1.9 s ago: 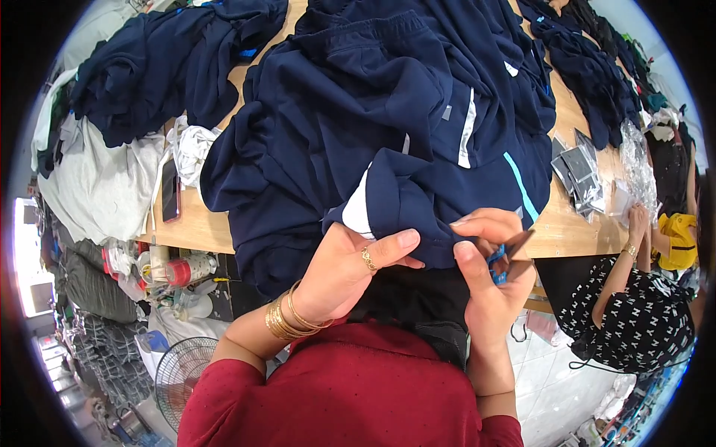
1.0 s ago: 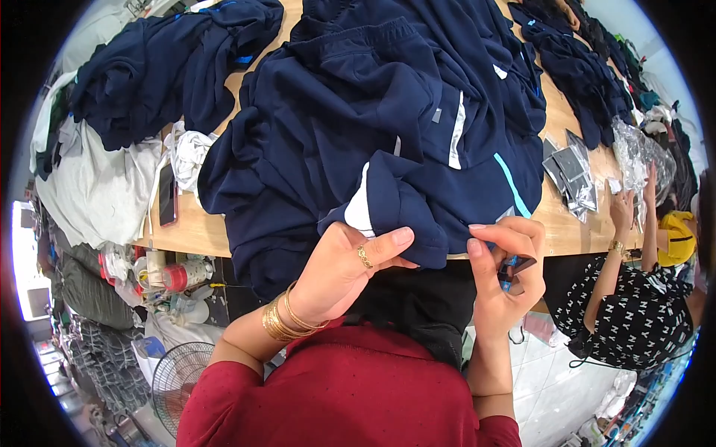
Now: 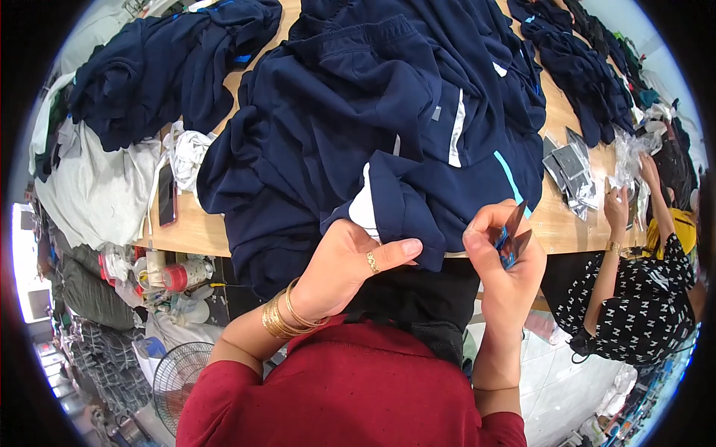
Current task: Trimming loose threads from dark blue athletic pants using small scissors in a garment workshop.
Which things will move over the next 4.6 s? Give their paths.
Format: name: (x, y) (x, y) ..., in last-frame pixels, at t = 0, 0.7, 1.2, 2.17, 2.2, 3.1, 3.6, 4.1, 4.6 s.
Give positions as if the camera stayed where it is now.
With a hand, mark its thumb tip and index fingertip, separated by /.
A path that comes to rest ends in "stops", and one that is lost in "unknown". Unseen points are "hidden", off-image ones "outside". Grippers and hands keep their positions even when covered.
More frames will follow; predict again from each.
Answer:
small blue-handled thread snips: (510, 240) (482, 259) (510, 246) (461, 256) (461, 256) (453, 289) (489, 289) (468, 291) (461, 303)
left hand: (416, 242)/(418, 239) (416, 242)/(418, 242) (420, 245)/(423, 228) (414, 236)/(420, 226) (414, 237)/(419, 226) (406, 231)/(416, 224) (390, 218)/(408, 212) (357, 207)/(376, 187) (352, 207)/(379, 187)
right hand: (462, 236)/(474, 230) (446, 248)/(460, 238) (464, 242)/(474, 231) (442, 261)/(467, 244) (442, 260)/(467, 243) (433, 271)/(447, 232) (452, 261)/(462, 243) (452, 249)/(460, 242) (442, 254)/(457, 257)

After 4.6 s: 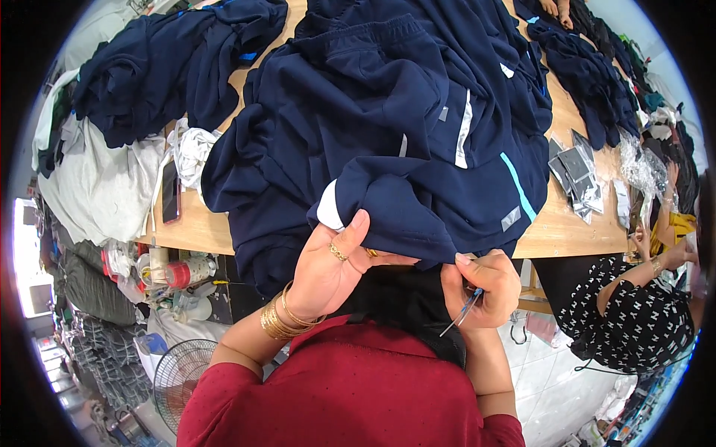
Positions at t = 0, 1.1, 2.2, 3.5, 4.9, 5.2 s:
small blue-handled thread snips: (467, 306) (465, 289) (468, 296) (475, 298) (495, 242) (504, 253)
left hand: (358, 207)/(385, 187) (357, 209)/(391, 191) (370, 215)/(393, 195) (389, 233)/(409, 225) (384, 223)/(401, 215) (367, 217)/(382, 206)
right hand: (448, 256)/(463, 259) (440, 252)/(458, 242) (444, 265)/(458, 258) (439, 259)/(460, 246) (452, 238)/(461, 246) (473, 237)/(473, 245)

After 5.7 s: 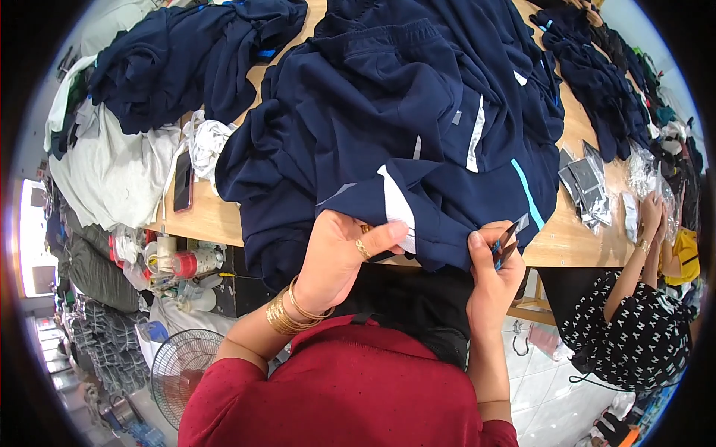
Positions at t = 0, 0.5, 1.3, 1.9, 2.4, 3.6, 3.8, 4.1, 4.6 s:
small blue-handled thread snips: (502, 248) (464, 306) (444, 273) (450, 284) (466, 301) (457, 263) (457, 262) (479, 264) (450, 279)
left hand: (402, 226)/(400, 212) (412, 233)/(410, 211) (418, 243)/(422, 228) (421, 249)/(423, 231) (423, 244)/(422, 226) (420, 240)/(418, 227) (419, 242)/(418, 226) (416, 240)/(416, 218) (425, 243)/(426, 228)
right hand: (469, 237)/(475, 244) (441, 257)/(448, 245) (438, 252)/(448, 243) (449, 257)/(453, 244) (436, 288)/(450, 276) (437, 267)/(464, 251) (440, 266)/(465, 251) (450, 263)/(473, 247) (442, 260)/(451, 249)

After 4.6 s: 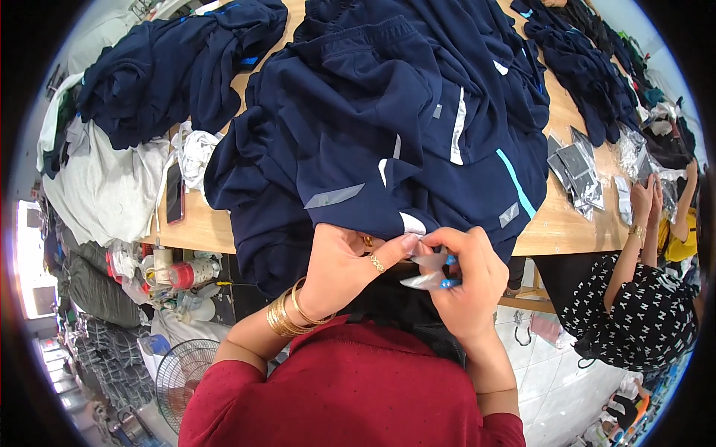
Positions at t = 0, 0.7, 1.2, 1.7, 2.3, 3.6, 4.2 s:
navy athletic shorts with white stripes: (358, 136) (353, 138) (350, 141) (343, 144) (337, 145) (338, 144) (343, 146)
small blue-handled thread snips: (437, 272) (480, 262) (462, 228) (455, 210) (459, 208) (465, 217) (436, 285)
left hand: (408, 238)/(409, 223) (355, 210)/(363, 195) (387, 266)/(392, 218) (373, 228)/(380, 227) (360, 212)/(375, 220) (380, 221)/(394, 222) (372, 222)/(405, 241)
right hand: (428, 254)/(435, 242) (443, 243)/(447, 221) (424, 230)/(427, 226) (420, 218)/(422, 228) (425, 209)/(423, 220) (428, 215)/(425, 229) (425, 261)/(417, 234)

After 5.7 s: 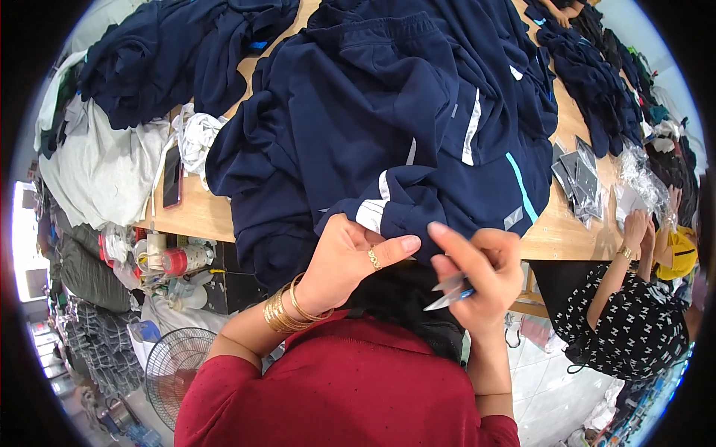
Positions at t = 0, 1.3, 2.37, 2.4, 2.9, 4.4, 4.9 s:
navy athletic shorts with white stripes: (367, 134) (359, 138) (354, 132) (368, 128) outside (397, 130) (384, 134)
small blue-handled thread snips: (454, 292) (472, 255) (444, 216) (463, 225) hidden (508, 234) (525, 230)
left hand: (412, 238)/(416, 237) (393, 256)/(386, 254) outside outside unknown
right hand: (436, 259)/(448, 230) (450, 239)/(451, 239) (421, 211)/(433, 202) (434, 215)/(444, 207) unknown

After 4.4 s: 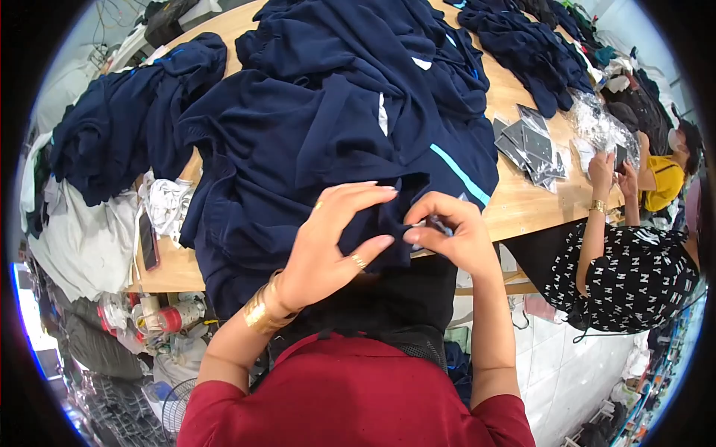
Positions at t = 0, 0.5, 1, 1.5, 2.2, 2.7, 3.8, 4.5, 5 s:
navy athletic shorts with white stripes: (296, 162) (278, 171) (272, 178) (271, 178) (263, 182) (265, 184) (262, 178) (268, 176) (270, 178)
small blue-handled thread snips: (439, 227) (437, 220) (446, 223) (462, 215) (475, 201) (459, 208) (404, 241) (474, 238) (474, 254)
left hand: (380, 235)/(385, 206) (334, 249)/(328, 247) (314, 252)/(309, 252) (301, 242)/(300, 252) (311, 239)/(294, 268) (342, 253)/(341, 273) (327, 226)/(343, 203) (348, 221)/(357, 203) (350, 235)/(362, 208)
right hand: (413, 231)/(417, 221) (396, 230)/(387, 212) (403, 231)/(397, 211) (422, 219)/(415, 201) (438, 207)/(441, 191) (430, 206)/(431, 193) (362, 241)/(373, 230) (428, 250)/(441, 242) (442, 251)/(437, 242)

